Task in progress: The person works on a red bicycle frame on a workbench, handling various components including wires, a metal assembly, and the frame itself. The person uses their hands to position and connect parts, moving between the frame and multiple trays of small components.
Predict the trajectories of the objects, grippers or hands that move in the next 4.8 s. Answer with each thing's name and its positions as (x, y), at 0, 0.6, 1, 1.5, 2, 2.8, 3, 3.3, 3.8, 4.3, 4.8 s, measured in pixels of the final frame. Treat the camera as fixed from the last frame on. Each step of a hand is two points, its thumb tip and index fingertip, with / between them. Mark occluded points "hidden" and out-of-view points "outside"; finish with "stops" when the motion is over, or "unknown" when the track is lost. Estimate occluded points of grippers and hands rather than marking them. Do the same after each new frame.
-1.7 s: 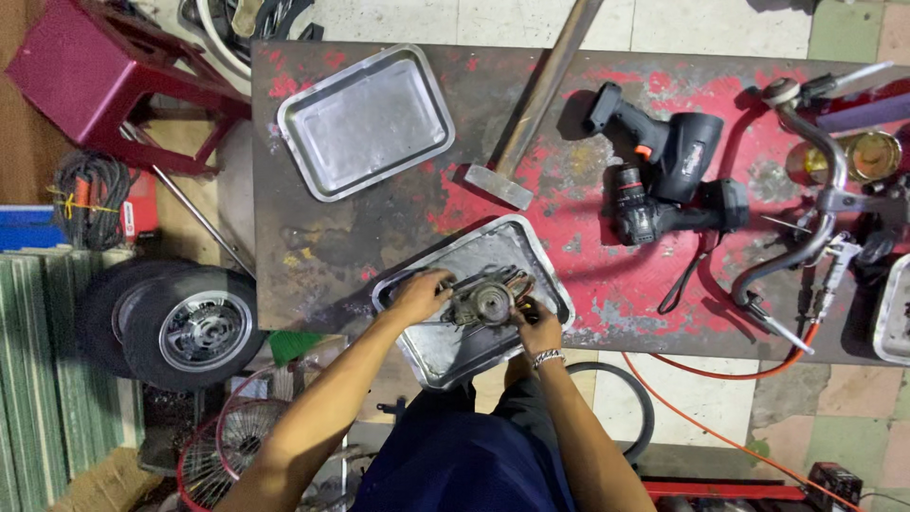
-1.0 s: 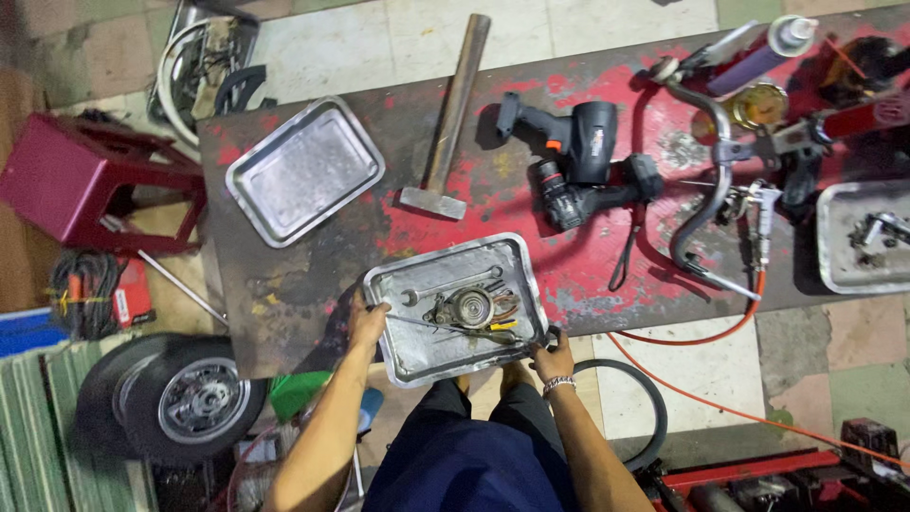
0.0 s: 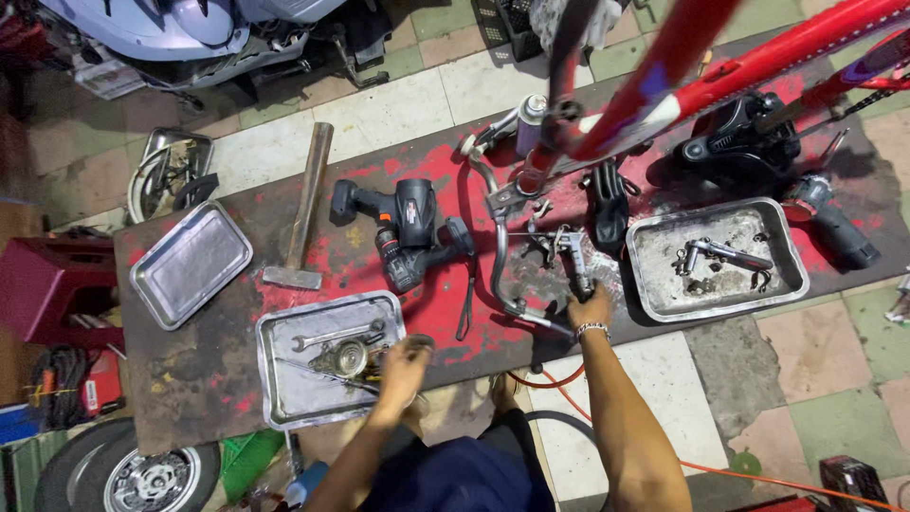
air blow gun with orange hose: (573, 256) (639, 276) (643, 303) (601, 259) (572, 259) stops
metal brake caliper: (539, 236) (539, 236) (571, 220) (577, 249) (542, 306) (493, 290) (500, 285) (498, 283) (488, 271) (463, 222) (462, 245)
left hand: (429, 348)/(432, 344) (565, 271)/(555, 265) (584, 240)/(566, 239) (581, 282)/(578, 274) (507, 337)/(507, 316) (482, 344)/(474, 297) (460, 288)/(454, 268) (478, 285)/(479, 263) (475, 273)/(481, 260) (442, 242)/(446, 223) (467, 240)/(478, 250)
right hand: (571, 295)/(597, 280) (609, 311)/(622, 312) (614, 335)/(621, 341) (594, 293)/(607, 286) (577, 312)/(558, 295) (528, 280)/(525, 269) (542, 275)/(539, 263) (537, 273)/(531, 259) (519, 272)/(514, 259) (521, 242)/(515, 238) (521, 247)/(516, 250)

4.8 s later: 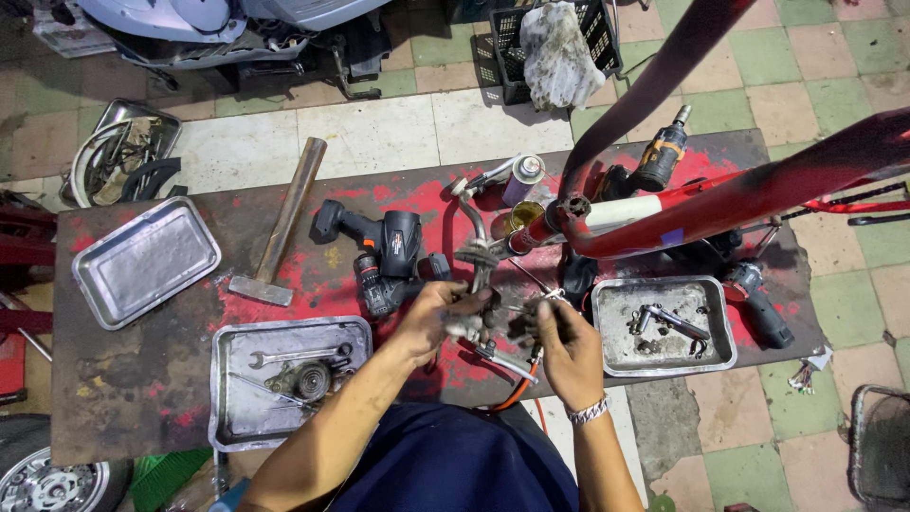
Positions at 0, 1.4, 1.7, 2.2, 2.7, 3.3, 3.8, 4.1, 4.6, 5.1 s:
metal brake caliper: (476, 294) (470, 296) (470, 300) (475, 294) (475, 265) (506, 207) (530, 202) (543, 204) (531, 225) (526, 222)
left hand: (485, 293)/(492, 302) (478, 292)/(481, 304) (482, 296)/(486, 309) (486, 291)/(488, 309) (491, 272)/(489, 284) (518, 203)/(520, 214) (529, 202)/(538, 209) (545, 200)/(551, 206) (535, 216)/(548, 201) (532, 207)/(538, 208)
right hand: (538, 309)/(530, 309) (525, 311)/(526, 308) (525, 317)/(528, 308) (536, 310)/(540, 294) (564, 299)/(568, 282) (613, 277)/(620, 265) (621, 233)/(625, 226) (620, 219)/(627, 207) (619, 215)/(618, 199) (602, 212)/(601, 198)

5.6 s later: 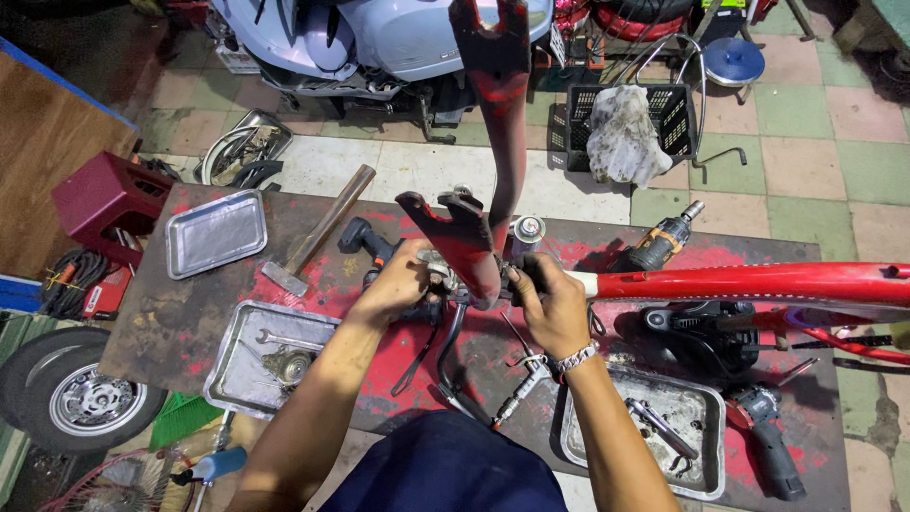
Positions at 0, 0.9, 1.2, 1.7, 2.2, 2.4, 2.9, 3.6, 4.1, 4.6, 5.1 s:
metal brake caliper: (444, 270) (444, 269) (444, 269) (444, 269) (443, 269) (442, 268) (443, 270) (444, 270) (444, 266) (441, 268) (453, 224)
left hand: (447, 264)/(451, 273) (449, 262)/(457, 270) (447, 262)/(453, 272) (446, 266)/(465, 262) (449, 262)/(470, 260) (450, 259)/(456, 270) (447, 264)/(457, 271) (449, 261)/(458, 274) (451, 258)/(454, 269) (447, 262)/(451, 271) (441, 251)/(445, 252)
right hand: (513, 271)/(521, 263) (516, 265)/(519, 268) (514, 250)/(521, 266) (516, 267)/(515, 279) (510, 261)/(515, 271) (510, 250)/(511, 274) (509, 256)/(509, 275) (518, 272)/(517, 261) (514, 249)/(505, 277) (518, 247)/(513, 266) (626, 402)/(651, 395)

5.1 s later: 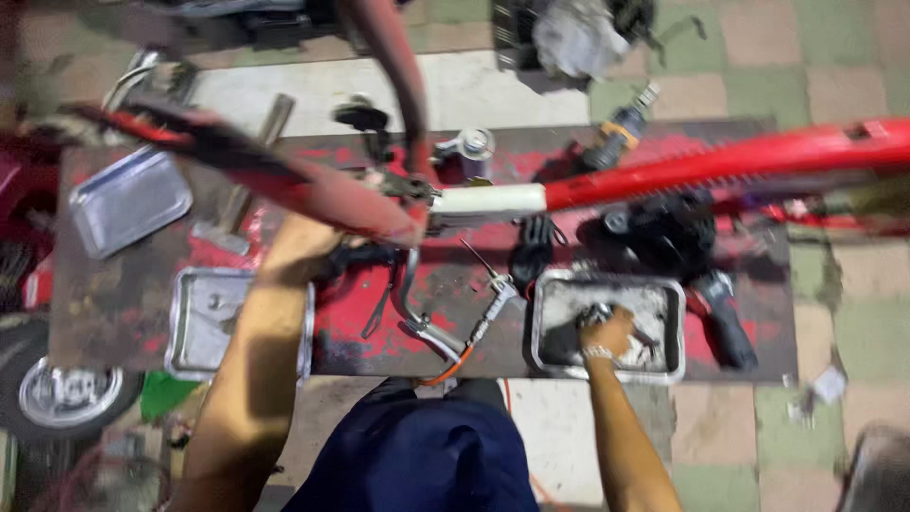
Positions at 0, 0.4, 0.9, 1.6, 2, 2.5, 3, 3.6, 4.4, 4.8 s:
metal brake caliper: (370, 156) (355, 222) (357, 204) (366, 218) (368, 212) (381, 203) (369, 200) (372, 203) (374, 195) (378, 190)
ratchet wrench with socket: (626, 326) (602, 325) (601, 318) (475, 210) (468, 212) (461, 212) (467, 259) (459, 267) (456, 226) (463, 266)
left hand: (362, 189)/(367, 189) (356, 213)/(369, 212) (359, 203)/(376, 206) (369, 196)/(372, 213) (354, 223)/(370, 200) (365, 187)/(378, 214) (365, 210)/(367, 184) (365, 210)/(372, 187) (374, 197)/(381, 197) (367, 200)/(382, 202)
right hand: (589, 311)/(612, 300) (600, 330)/(617, 317) (603, 337)/(611, 315) (481, 221)/(492, 200) (476, 219)/(477, 204) (472, 225)/(480, 203) (480, 194)/(475, 228) (481, 207)/(477, 235) (470, 229)/(471, 215) (489, 215)/(486, 232)

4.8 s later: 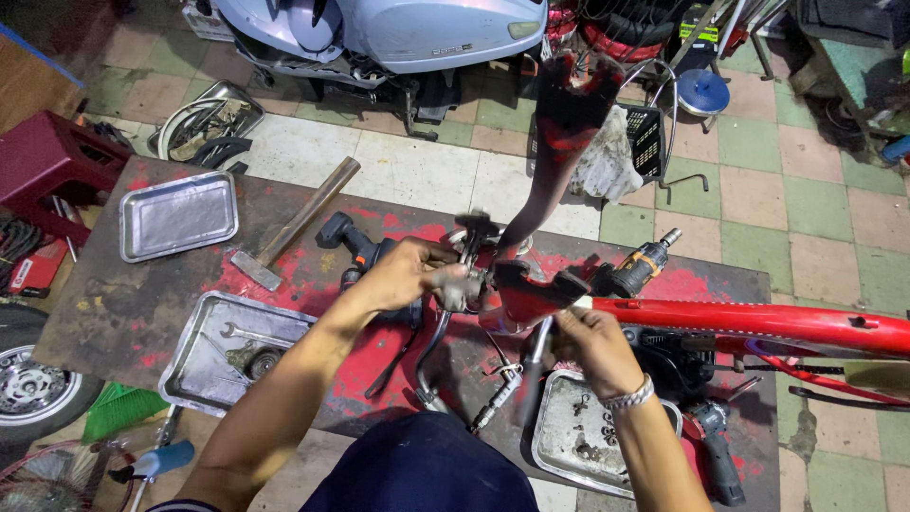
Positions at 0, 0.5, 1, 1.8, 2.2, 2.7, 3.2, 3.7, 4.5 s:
ratchet wrench with socket: (537, 353) (550, 331) (548, 355) (575, 239) (541, 355) (546, 317) (548, 318) (586, 263) (547, 318)
right hand: (558, 310)/(551, 323) (549, 320)/(542, 313) (566, 319)/(575, 284) (561, 290)/(555, 309) (560, 317)/(557, 302) (546, 322)/(547, 322) (545, 324)/(554, 316) (545, 318)/(560, 323) (557, 301)/(547, 330)

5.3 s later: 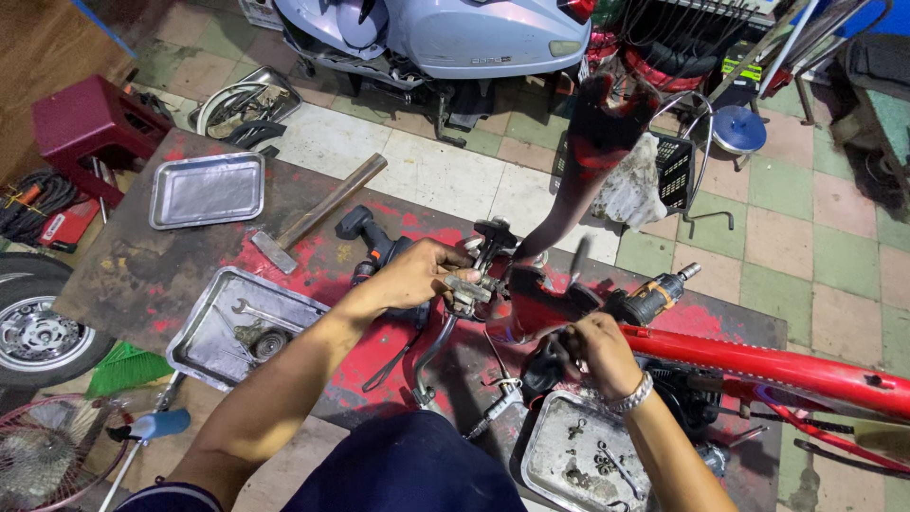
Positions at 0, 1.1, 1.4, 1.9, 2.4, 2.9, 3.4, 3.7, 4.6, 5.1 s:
ratchet wrench with socket: (577, 267) (579, 277) (541, 368) (562, 288) (590, 314) (553, 378) (563, 296) (563, 343) (600, 276) (597, 272)
right hand: (571, 311)/(572, 333) (566, 329)/(556, 338) (566, 340)/(572, 310) (568, 322)/(555, 340) (564, 337)/(565, 328) (567, 343)/(573, 318) (571, 311)/(555, 338) (569, 332)/(580, 307) (557, 317)/(553, 316) (561, 312)/(559, 320)

